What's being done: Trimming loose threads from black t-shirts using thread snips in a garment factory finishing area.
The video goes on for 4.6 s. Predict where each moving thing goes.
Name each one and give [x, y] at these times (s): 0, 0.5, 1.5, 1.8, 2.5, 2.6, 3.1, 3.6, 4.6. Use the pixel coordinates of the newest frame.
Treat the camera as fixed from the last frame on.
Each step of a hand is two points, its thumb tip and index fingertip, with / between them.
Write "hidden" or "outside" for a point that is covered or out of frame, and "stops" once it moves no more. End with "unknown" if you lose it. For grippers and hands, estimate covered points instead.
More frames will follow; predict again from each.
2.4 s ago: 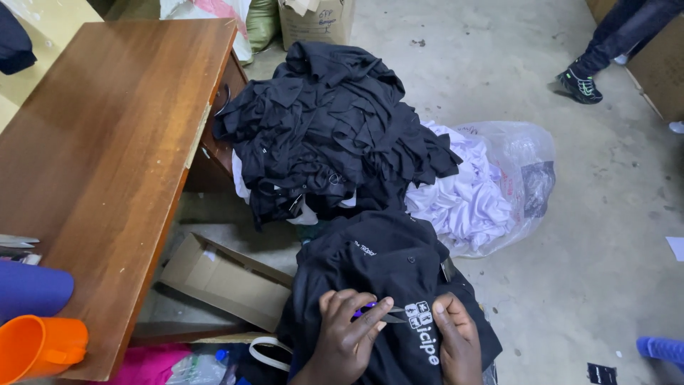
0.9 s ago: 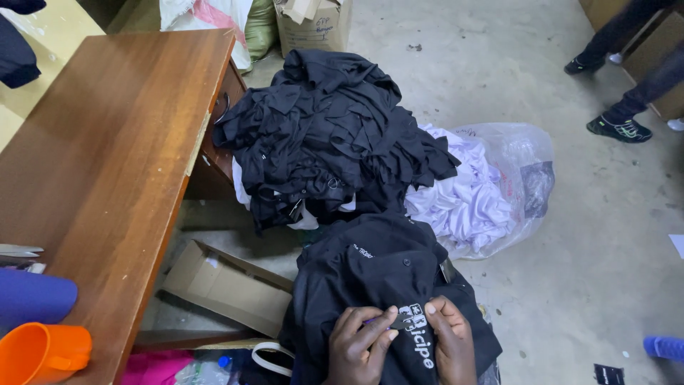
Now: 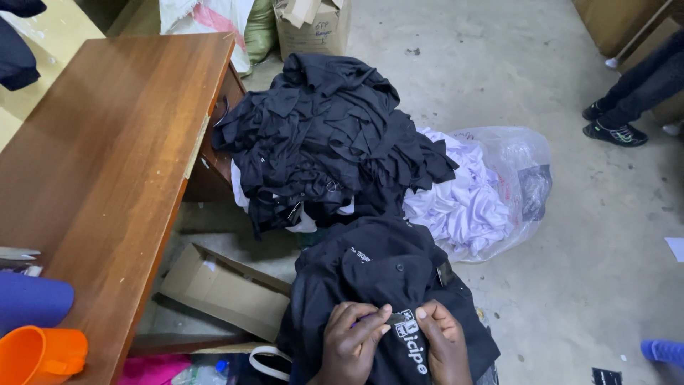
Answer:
purple-handled thread snips: [385, 319] [383, 315] [382, 315] [380, 313] [392, 343] [395, 345] [404, 343] [393, 340] [394, 345]
left hand: [387, 320]/[389, 306] [387, 322]/[391, 302] [381, 316]/[392, 309] [383, 318]/[389, 304] [403, 346]/[396, 323] [409, 352]/[399, 326] [411, 347]/[403, 326] [403, 341]/[395, 323] [399, 347]/[395, 328]
right hand: [419, 308]/[421, 324] [421, 310]/[426, 326] [413, 312]/[421, 325] [411, 313]/[420, 326] [422, 305]/[431, 323] [423, 306]/[431, 325] [419, 307]/[428, 327] [429, 303]/[434, 320] [437, 298]/[436, 320]

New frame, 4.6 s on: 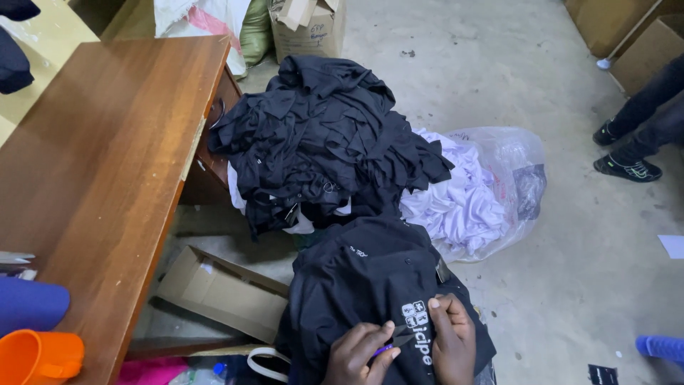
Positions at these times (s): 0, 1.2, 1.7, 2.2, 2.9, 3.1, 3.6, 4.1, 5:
left hand: [396, 345]/[392, 326] [387, 335]/[386, 322] [386, 338]/[386, 325] [385, 343]/[388, 330] [385, 341]/[385, 327] [384, 341]/[384, 325] [397, 349]/[395, 329] [402, 350]/[395, 327] [395, 342]/[393, 326]
right hand: [434, 298]/[433, 319] [429, 302]/[432, 324] [431, 303]/[432, 326] [423, 304]/[430, 327] [425, 310]/[431, 333] [427, 309]/[431, 331] stops

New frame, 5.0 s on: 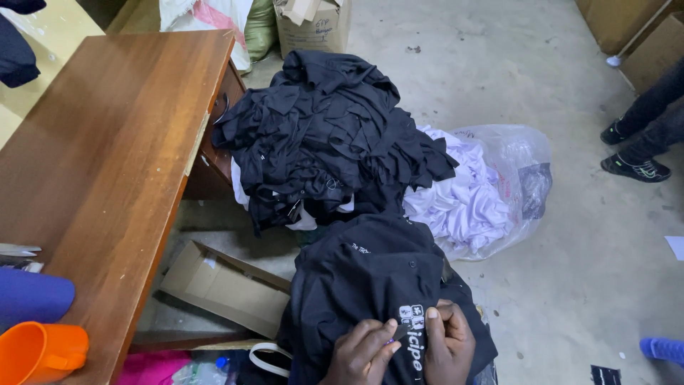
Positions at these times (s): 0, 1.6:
left hand: [396, 340]/[394, 325] [407, 339]/[435, 327]
right hand: [433, 308]/[430, 327] [427, 282]/[421, 269]

